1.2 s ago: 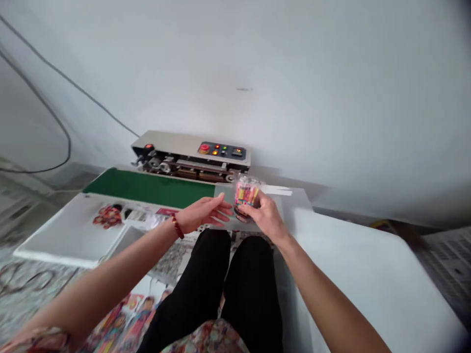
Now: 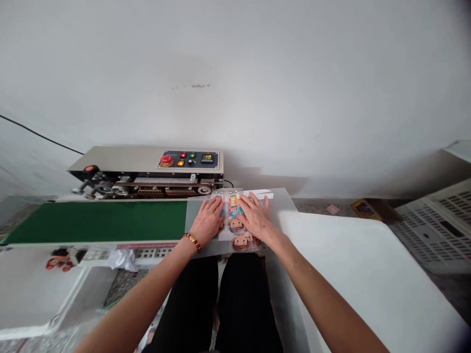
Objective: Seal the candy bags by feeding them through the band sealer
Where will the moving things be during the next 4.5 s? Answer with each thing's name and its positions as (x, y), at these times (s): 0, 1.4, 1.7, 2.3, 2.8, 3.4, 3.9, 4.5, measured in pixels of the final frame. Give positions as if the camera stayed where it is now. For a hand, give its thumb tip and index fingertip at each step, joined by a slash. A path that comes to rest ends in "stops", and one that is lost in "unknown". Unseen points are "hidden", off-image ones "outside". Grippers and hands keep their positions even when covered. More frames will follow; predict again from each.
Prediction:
cartoon candy bag: (221, 216) (52, 213) hidden hidden hidden hidden hidden hidden
cartoon candy bag: hidden (211, 216) (170, 213) (101, 214) (101, 214) hidden hidden hidden
cartoon candy bag: hidden hidden (220, 218) (224, 219) (223, 216) (162, 213) (162, 213) hidden
cartoon candy bag: hidden hidden hidden hidden hidden (213, 209) (217, 211) (188, 212)
left hand: (221, 215)/(225, 202) (211, 216)/(216, 204) (198, 215)/(204, 207) (222, 221)/(227, 209) (222, 218)/(226, 204) (209, 215)/(215, 206) (221, 220)/(226, 205) (188, 215)/(192, 206)
right hand: (238, 212)/(234, 201) (241, 215)/(236, 207) (224, 207)/(224, 203) (225, 198)/(220, 199) (244, 204)/(234, 199) (227, 212)/(222, 207) (228, 195)/(223, 196) (238, 219)/(233, 211)

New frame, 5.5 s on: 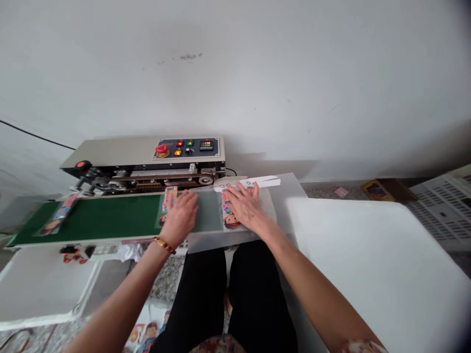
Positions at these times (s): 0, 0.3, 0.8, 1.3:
cartoon candy bag: (169, 207) (129, 211) (129, 211) hidden
cartoon candy bag: (230, 210) (227, 208) (226, 209) (214, 206)
left hand: (197, 207)/(202, 198) (227, 212)/(231, 196) (224, 212)/(228, 198) (212, 209)/(218, 195)
right hand: (231, 201)/(224, 194) (250, 201)/(243, 195) (227, 186)/(222, 188) (254, 201)/(249, 193)

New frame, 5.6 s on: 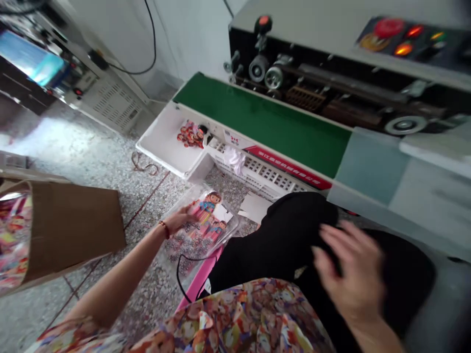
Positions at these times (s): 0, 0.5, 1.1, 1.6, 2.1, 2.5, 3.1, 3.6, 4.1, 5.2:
stack of cartoon candy bags: (205, 213) (349, 222) (446, 205) (441, 198) (450, 203) (441, 195) (456, 206) (443, 202) (451, 197) outside
cartoon candy bag: hidden hidden hidden hidden (441, 175) (349, 147) (280, 98) (280, 98) hidden hidden
cartoon candy bag: hidden hidden hidden hidden hidden hidden (460, 185) (408, 165) (313, 121) hidden
cartoon candy bag: hidden hidden hidden hidden hidden hidden hidden hidden (439, 184) (281, 100)
left hand: (203, 219)/(200, 217) (396, 219)/(363, 232) (428, 213)/(445, 190) (413, 186)/(430, 173) (388, 180)/(411, 164) (339, 150)/(350, 142) (395, 175)/(398, 165) (376, 169)/(396, 155) (410, 178)/(434, 164) (397, 179)/(420, 163)
right hand: (316, 249)/(314, 232) (340, 230)/(342, 208) (470, 186)/outside (450, 196)/(462, 175) (456, 193)/(455, 173) (419, 176)/(425, 157) (427, 176)/(423, 158) (460, 197)/(448, 178) (455, 175)/(438, 157) (461, 153)/(428, 150)

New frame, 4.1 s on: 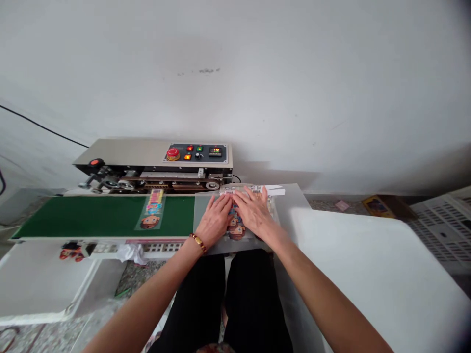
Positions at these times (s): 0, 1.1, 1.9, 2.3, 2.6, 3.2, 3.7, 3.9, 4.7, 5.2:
stack of cartoon candy bags: (244, 216) (262, 218) (262, 218) (261, 215) (264, 215) (261, 217) (261, 217) (262, 217) (256, 216) (251, 215)
cartoon candy bag: (230, 215) (113, 211) hidden hidden hidden hidden hidden hidden hidden hidden
cartoon candy bag: hidden (230, 213) (230, 213) (220, 211) (185, 207) (105, 209) (105, 209) hidden hidden hidden
cartoon candy bag: hidden hidden hidden hidden (231, 212) (231, 212) (232, 212) (230, 212) (136, 210) (136, 210)
cartoon candy bag: hidden hidden hidden hidden hidden hidden hidden hidden (233, 210) (212, 210)
left hand: (228, 213)/(233, 200) (227, 215)/(231, 201) (228, 215)/(231, 201) (219, 212)/(223, 199) (192, 209)/(196, 200) (229, 217)/(235, 203) (230, 218)/(236, 202) (228, 216)/(232, 200) (230, 214)/(237, 200) (210, 213)/(213, 198)
right hand: (237, 205)/(231, 197) (235, 192)/(230, 193) (233, 192)/(226, 195) (263, 210)/(252, 201) (238, 212)/(227, 207) (241, 193)/(233, 195) (242, 194)/(234, 198) (253, 196)/(245, 189) (254, 205)/(245, 199) (254, 212)/(246, 200)

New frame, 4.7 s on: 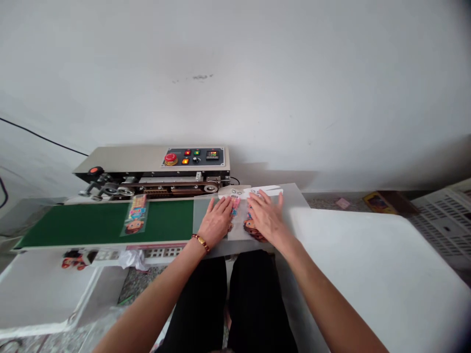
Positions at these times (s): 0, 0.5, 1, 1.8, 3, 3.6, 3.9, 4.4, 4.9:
stack of cartoon candy bags: (255, 217) (250, 216) (244, 214) hidden hidden hidden hidden hidden hidden
cartoon candy bag: (232, 212) (211, 212) (147, 215) (147, 215) hidden hidden hidden hidden hidden
cartoon candy bag: hidden hidden (229, 215) (176, 210) hidden hidden hidden hidden hidden
cartoon candy bag: hidden hidden hidden (226, 215) (228, 215) (221, 214) (188, 213) (124, 214) (124, 214)
cartoon candy bag: hidden hidden (267, 211) (267, 211) (267, 211) (266, 221) (239, 219) (235, 216) (234, 216)
left hand: (230, 216)/(235, 202) (209, 215)/(212, 200) (227, 216)/(232, 203) (197, 213)/(204, 205) (227, 219)/(232, 205) (220, 216)/(225, 202) (192, 212)/(198, 202) (232, 219)/(237, 205) (232, 219)/(236, 206)
right hand: (253, 206)/(244, 201) (253, 212)/(245, 201) (238, 209)/(231, 199) (228, 210)/(221, 201) (232, 194)/(226, 197) (273, 217)/(262, 208) (242, 213)/(232, 206) (242, 197)/(234, 196) (242, 197)/(230, 194)

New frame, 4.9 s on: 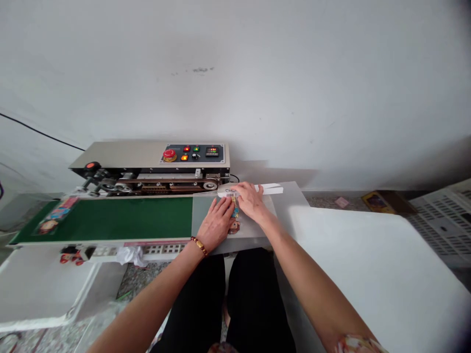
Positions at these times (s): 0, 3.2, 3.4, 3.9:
stack of cartoon candy bags: hidden outside outside (204, 240)
left hand: (232, 217)/(236, 203) outside outside (187, 260)/(191, 241)
right hand: (242, 195)/(230, 191) (138, 345)/(114, 347) outside (198, 261)/(201, 247)

